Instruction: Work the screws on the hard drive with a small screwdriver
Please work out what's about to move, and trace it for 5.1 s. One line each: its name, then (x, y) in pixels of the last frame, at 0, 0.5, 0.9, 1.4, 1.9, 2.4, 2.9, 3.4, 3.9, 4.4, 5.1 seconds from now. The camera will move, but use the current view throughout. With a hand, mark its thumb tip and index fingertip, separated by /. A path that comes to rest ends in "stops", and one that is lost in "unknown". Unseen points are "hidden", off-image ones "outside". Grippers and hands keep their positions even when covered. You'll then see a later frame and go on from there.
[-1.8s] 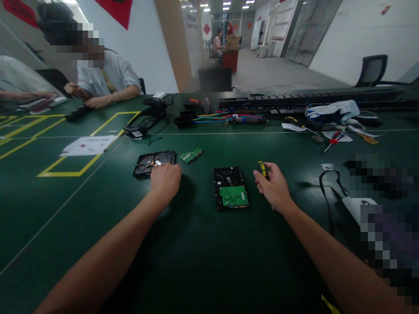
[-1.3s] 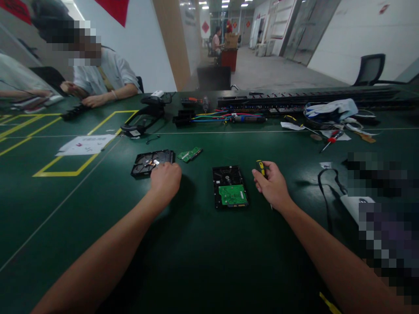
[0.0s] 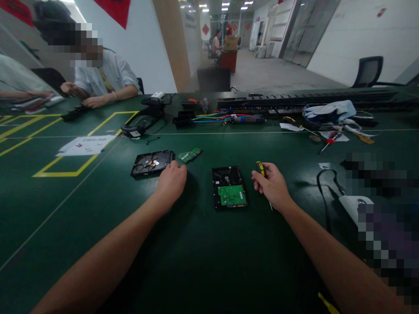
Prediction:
yellow and black screwdriver: (263, 174) (263, 175) (263, 175) (265, 175) (260, 182) (262, 181) (266, 177) (252, 187) (249, 184) (249, 182) (250, 180)
left hand: (179, 174)/(182, 173) (178, 174)/(181, 174) (184, 179)/(187, 179) (173, 172)/(176, 172) (237, 173)/(237, 170) (244, 176)/(240, 174) (237, 174)/(238, 172) (234, 211)/(237, 194) stops
right hand: (252, 171)/(257, 166) (252, 171)/(257, 166) (252, 172)/(257, 166) (254, 170)/(258, 165) (241, 183)/(240, 178) (242, 180)/(243, 178) (249, 174)/(249, 176) (244, 186)/(244, 188) (241, 184)/(242, 185) (243, 184)/(245, 187) (241, 182)/(247, 187)

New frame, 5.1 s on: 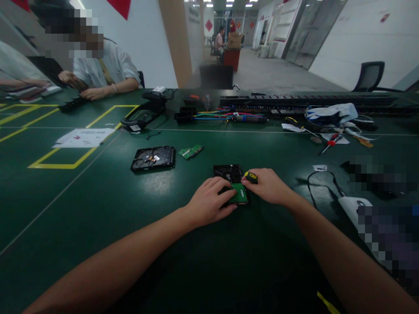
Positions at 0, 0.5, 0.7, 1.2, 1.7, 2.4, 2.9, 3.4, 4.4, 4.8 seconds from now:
yellow and black screwdriver: (252, 178) (258, 174) (260, 173) (253, 178) (258, 173) (251, 179) (252, 179) (250, 180) (250, 182) (253, 177)
left hand: (235, 206)/(237, 193) (235, 205)/(237, 192) (235, 205)/(237, 193) (235, 205)/(237, 193) (235, 205)/(237, 193) (235, 206)/(237, 193) (235, 205)/(237, 193) (235, 205)/(237, 193) (235, 193)/(235, 185) (223, 179)/(226, 178)
right hand: (243, 179)/(249, 185) (247, 175)/(249, 178) (248, 176)/(247, 173) (244, 179)/(246, 184) (246, 177)/(246, 179) (244, 180)/(246, 183) (244, 179)/(247, 183) (243, 182)/(247, 184) (235, 187)/(240, 189) (237, 181)/(236, 180)

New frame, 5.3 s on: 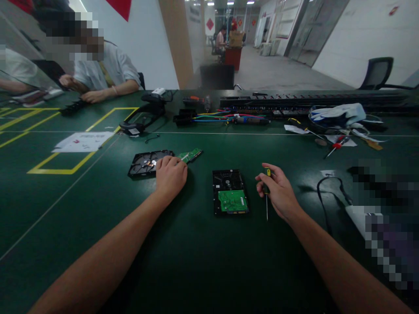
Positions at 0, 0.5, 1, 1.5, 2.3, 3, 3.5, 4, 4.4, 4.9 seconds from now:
yellow and black screwdriver: (267, 184) (266, 184) (258, 192) (254, 195) (252, 195) (251, 196) (265, 186) (251, 190) (266, 181) (274, 191)
green circuit board: (232, 201) (232, 201) (233, 200) (233, 200) (234, 200) (231, 203) (219, 205) (210, 209) (209, 208) (180, 195)
left hand: (186, 165)/(187, 168) (189, 165)/(192, 164) (234, 211)/(227, 188) (233, 215)/(226, 191) (232, 214)/(226, 191) (228, 217)/(223, 192) (218, 217)/(215, 194) (209, 222)/(206, 198) (208, 221)/(205, 197) (182, 205)/(174, 186)
right hand: (260, 173)/(263, 165) (257, 175)/(259, 169) (242, 208)/(242, 188) (243, 215)/(242, 192) (244, 215)/(242, 192) (242, 218)/(240, 194) (249, 190)/(249, 185) (244, 190)/(242, 192) (251, 179)/(255, 177) (209, 207)/(232, 179)

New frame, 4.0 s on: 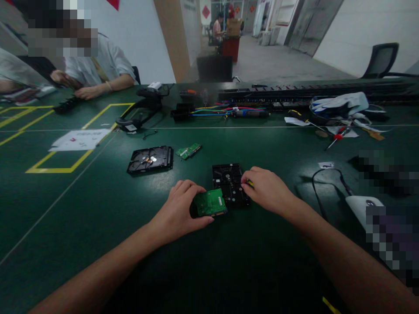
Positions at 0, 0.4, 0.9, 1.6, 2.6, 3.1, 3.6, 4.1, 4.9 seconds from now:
yellow and black screwdriver: (251, 184) (266, 174) (274, 184) (289, 201) (298, 189) (257, 184) (249, 199) (254, 200) (253, 205)
black hard drive with silver lid: (230, 184) (230, 184) (226, 183) (258, 166) (274, 142) (235, 184) (228, 192) stops
green circuit board: (211, 203) (210, 203) (180, 190) (184, 190) (185, 190) (182, 187) (213, 198) (227, 204) (228, 206)
left hand: (209, 216)/(206, 193) (209, 216)/(205, 192) (182, 201)/(174, 182) (186, 201)/(178, 183) (187, 202)/(179, 183) (184, 199)/(176, 180) (213, 211)/(207, 189) (225, 218)/(223, 194) (225, 219)/(226, 192)
right hand: (244, 184)/(242, 186) (251, 173)/(254, 170) (210, 202)/(232, 173) (271, 159)/(250, 170) (287, 140)/(266, 143) (238, 200)/(245, 168) (233, 218)/(235, 183) (240, 218)/(234, 195) (240, 219)/(236, 196)

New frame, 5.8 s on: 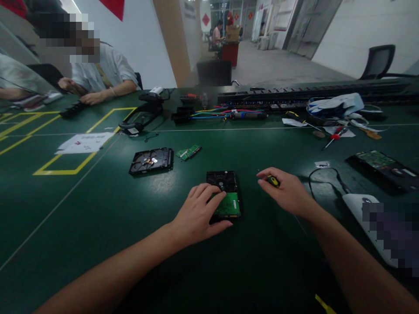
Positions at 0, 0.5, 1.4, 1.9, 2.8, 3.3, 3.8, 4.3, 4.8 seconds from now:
yellow and black screwdriver: (274, 181) (279, 181) (269, 182) (256, 190) (263, 185) (260, 186) (260, 190) (261, 192) (261, 194)
left hand: (228, 222)/(228, 194) (228, 221)/(229, 196) (226, 220)/(227, 189) (219, 216)/(216, 185) (246, 210)/(245, 190) (244, 209)/(244, 197) stops
right hand: (262, 179)/(258, 177) (270, 179)/(267, 175) (260, 178)/(258, 180) (244, 188)/(242, 190) (256, 182)/(254, 185) (254, 184)/(252, 185) (253, 187)/(250, 186) (255, 191)/(249, 188) (255, 192)/(248, 187)

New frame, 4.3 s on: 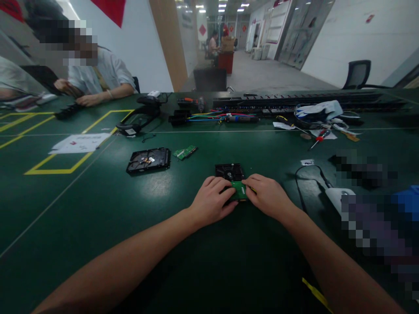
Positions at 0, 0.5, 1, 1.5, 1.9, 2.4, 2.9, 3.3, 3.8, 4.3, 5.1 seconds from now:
yellow and black screwdriver: (252, 187) (253, 189) (255, 187) (255, 186) (268, 166) (266, 157) (268, 160) (272, 160) (268, 162) stops
left hand: (236, 201)/(236, 192) (237, 200)/(236, 192) (237, 201)/(236, 192) (236, 201)/(236, 193) (236, 201)/(237, 192) (235, 202)/(238, 191) (242, 203)/(243, 187) (239, 203)/(241, 182) (241, 203)/(240, 183) (240, 203)/(243, 188) (240, 204)/(245, 189)
right hand: (247, 186)/(241, 184) (246, 187)/(241, 183) (247, 185)/(241, 183) (247, 184)/(241, 181) (263, 170)/(259, 159) (262, 154)/(273, 143) (264, 162)/(275, 143) (266, 161)/(276, 146) (263, 164)/(277, 143) (263, 164)/(275, 143) (261, 165)/(273, 144)

